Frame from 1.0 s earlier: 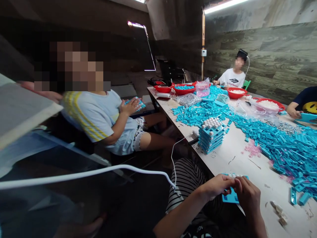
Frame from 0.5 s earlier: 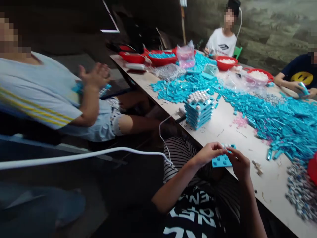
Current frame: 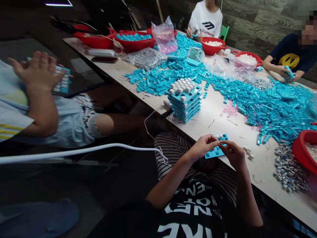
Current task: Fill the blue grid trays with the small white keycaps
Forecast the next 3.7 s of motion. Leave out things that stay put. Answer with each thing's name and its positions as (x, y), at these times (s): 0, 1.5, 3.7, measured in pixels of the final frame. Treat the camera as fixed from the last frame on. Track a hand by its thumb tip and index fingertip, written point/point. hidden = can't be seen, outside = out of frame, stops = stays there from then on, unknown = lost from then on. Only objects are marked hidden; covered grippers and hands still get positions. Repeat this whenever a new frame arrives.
blue grid tray partly filled with white keycaps: (216, 146) (218, 147) (217, 162)
left hand: (222, 143)/(218, 144) (216, 142)/(218, 141) (213, 154)/(214, 158)
right hand: (221, 147)/(220, 143) (221, 143)/(220, 140) (213, 155)/(212, 154)

